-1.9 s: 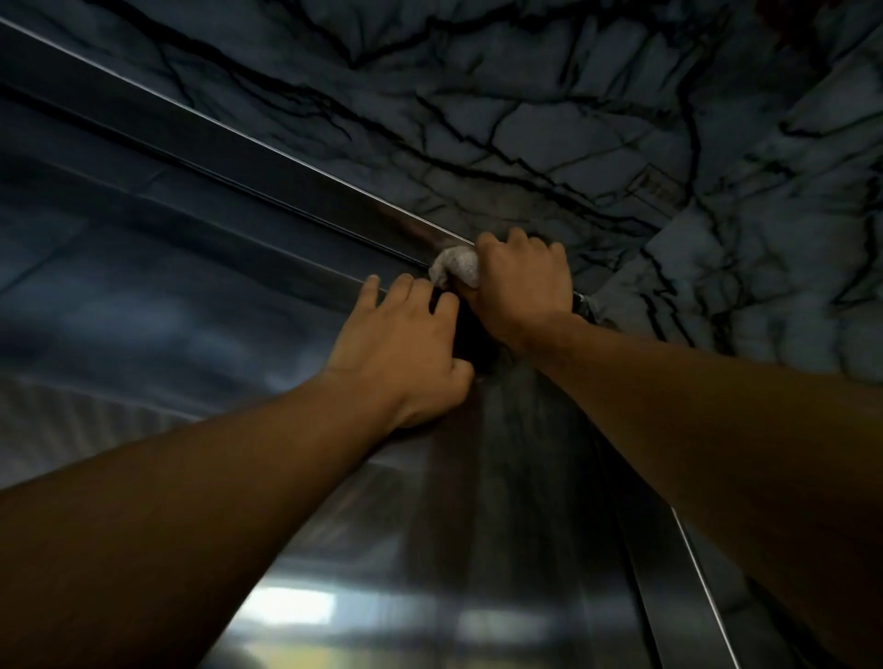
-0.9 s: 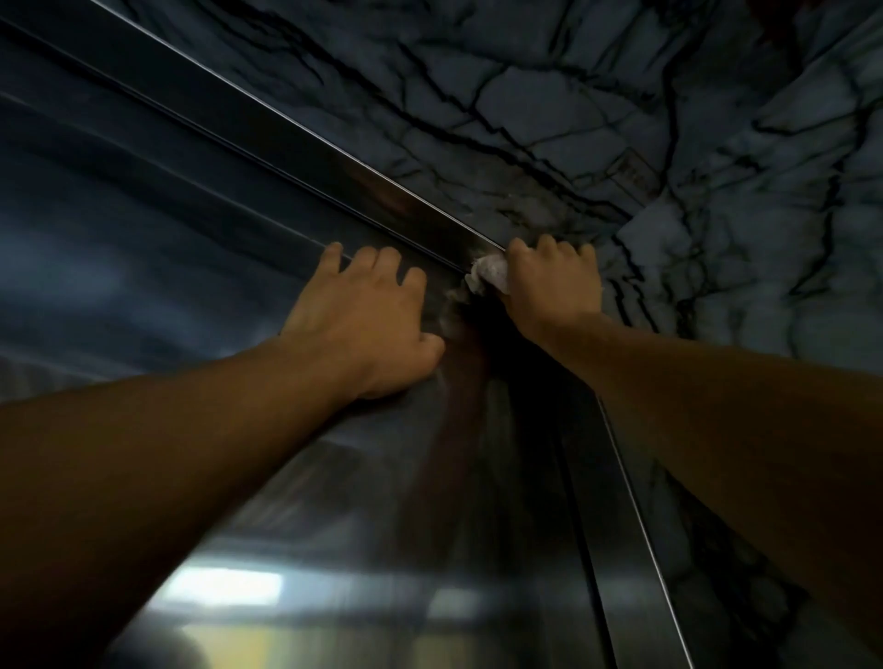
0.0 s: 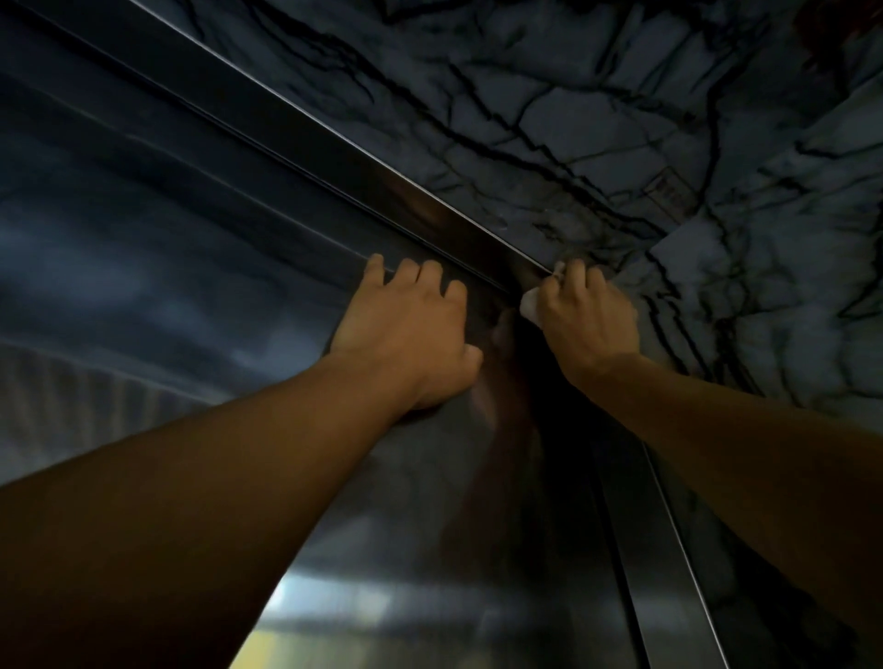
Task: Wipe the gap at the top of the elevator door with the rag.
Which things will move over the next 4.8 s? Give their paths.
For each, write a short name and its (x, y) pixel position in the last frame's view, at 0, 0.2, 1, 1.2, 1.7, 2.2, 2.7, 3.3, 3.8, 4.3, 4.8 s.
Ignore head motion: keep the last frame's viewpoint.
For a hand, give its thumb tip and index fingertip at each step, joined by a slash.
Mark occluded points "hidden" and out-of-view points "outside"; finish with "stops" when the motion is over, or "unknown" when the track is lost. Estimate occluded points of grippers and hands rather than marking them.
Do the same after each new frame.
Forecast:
crumpled off-white rag: (533, 302) (529, 301) (533, 315) (529, 331) (536, 343) (540, 361) (557, 413) (568, 450) (595, 491) (625, 613) outside
left hand: (476, 338)/(444, 298) (473, 339)/(439, 298) (472, 343)/(443, 296) (473, 351)/(439, 305) (473, 358)/(433, 314) (480, 372)/(436, 311) (487, 435)/(448, 347) (496, 456)/(450, 361) (516, 504)/(460, 400) outside/(520, 641) outside/(533, 667)
right hand: (564, 304)/(565, 299) (556, 302)/(562, 295) (553, 320)/(543, 310) (546, 337)/(543, 331) (552, 361)/(555, 336) (548, 379)/(553, 348) (580, 453)/(560, 394) (595, 515)/(579, 470) (624, 547)/(594, 474) outside/(620, 580) outside

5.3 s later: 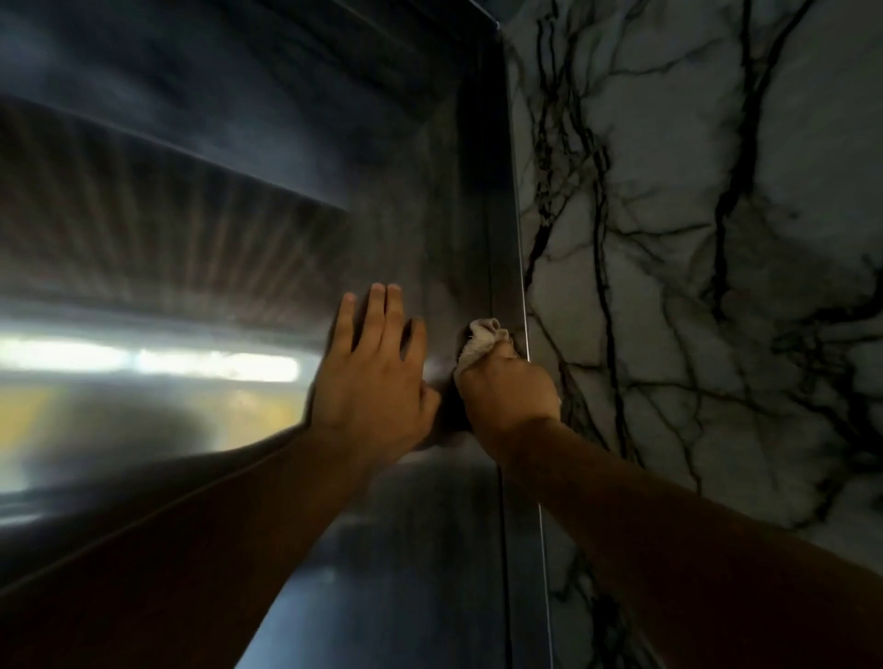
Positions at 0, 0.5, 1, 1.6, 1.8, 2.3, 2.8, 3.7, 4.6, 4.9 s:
crumpled off-white rag: (480, 342) (486, 414) (488, 479) (493, 579) (498, 620) outside outside outside outside outside
left hand: (437, 379)/(415, 313) (435, 486)/(415, 415) (469, 580)/(444, 490) outside/(443, 624) outside/(446, 664) outside outside outside outside outside
right hand: (485, 365)/(482, 322) (487, 442)/(485, 398) (489, 518)/(485, 478) (497, 625)/(494, 572) outside/(494, 608) outside outside outside outside outside

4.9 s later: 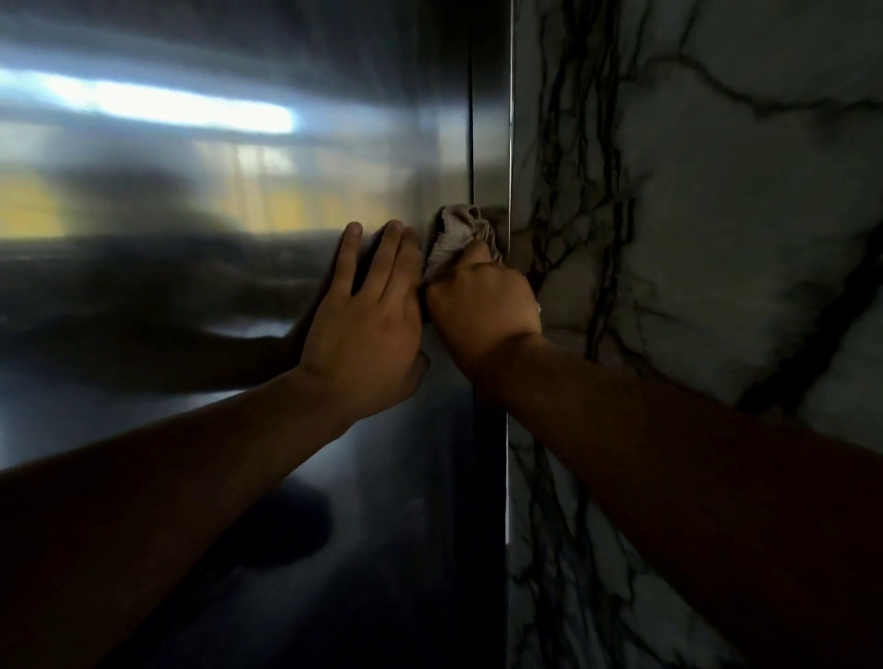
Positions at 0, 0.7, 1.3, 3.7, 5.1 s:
crumpled off-white rag: (458, 234) (463, 374) (469, 536) outside (448, 19)
left hand: (422, 346)/(417, 247) (421, 449)/(426, 365) (425, 571)/(432, 516) outside outside
right hand: (454, 273)/(448, 243) (474, 421)/(474, 411) (493, 587)/(490, 555) outside outside/(393, 29)

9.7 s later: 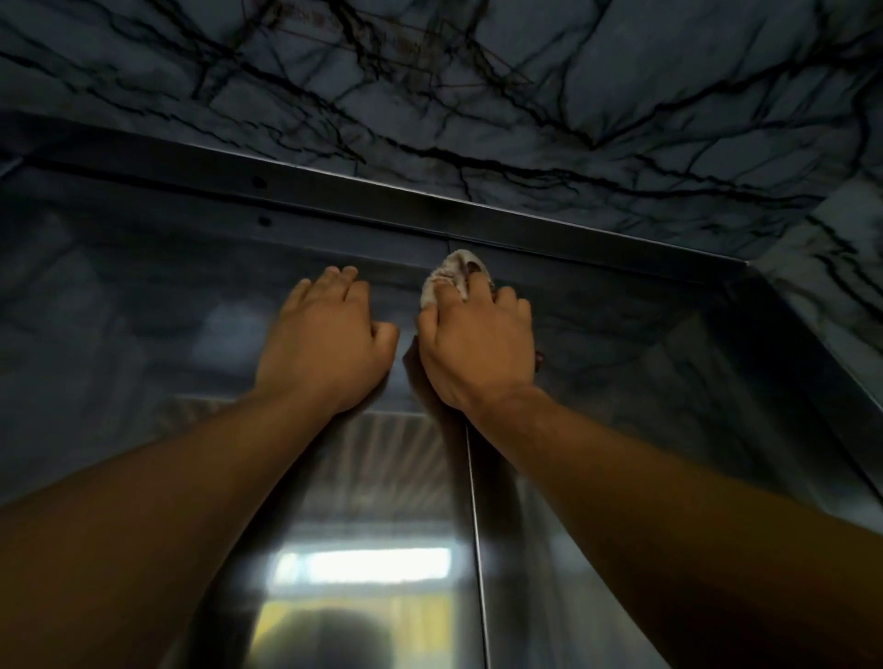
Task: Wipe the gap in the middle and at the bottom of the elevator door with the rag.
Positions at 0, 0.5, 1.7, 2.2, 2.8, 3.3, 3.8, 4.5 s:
crumpled off-white rag: (454, 276) (460, 311) (474, 556) outside outside outside hidden hidden
left hand: (379, 319)/(360, 278) (388, 352)/(360, 323) (384, 526)/(358, 447) outside/(350, 632) outside unknown
right hand: (431, 300)/(447, 286) (445, 348)/(450, 324) (455, 639)/(464, 576) outside outside unknown

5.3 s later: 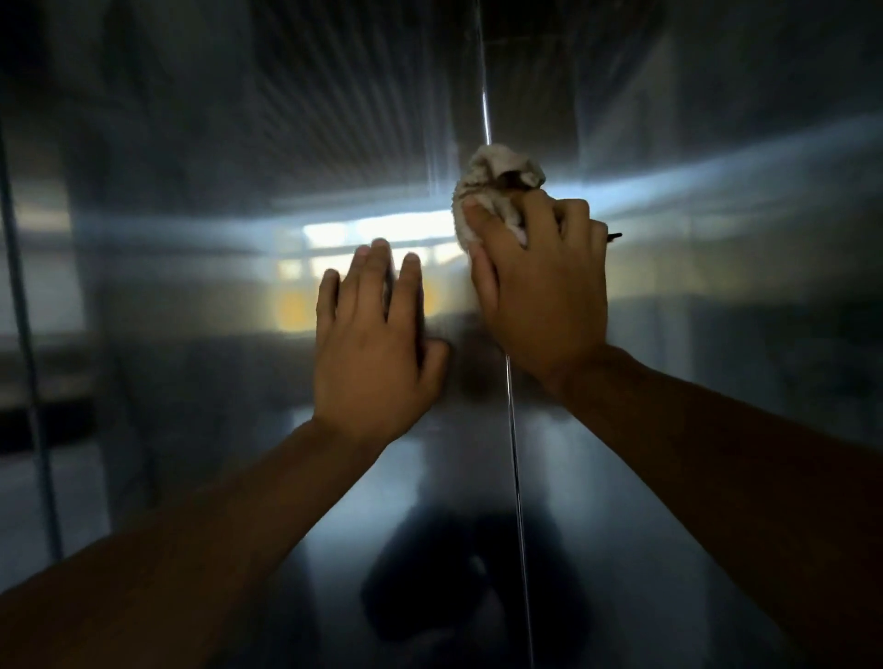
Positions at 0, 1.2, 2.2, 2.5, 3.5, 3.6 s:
crumpled off-white rag: (493, 190) (531, 615) outside outside outside outside
left hand: (431, 342)/(407, 270) (488, 652)/(463, 566) outside outside outside outside
right hand: (487, 245)/(486, 197) (531, 651)/(519, 596) outside outside outside outside

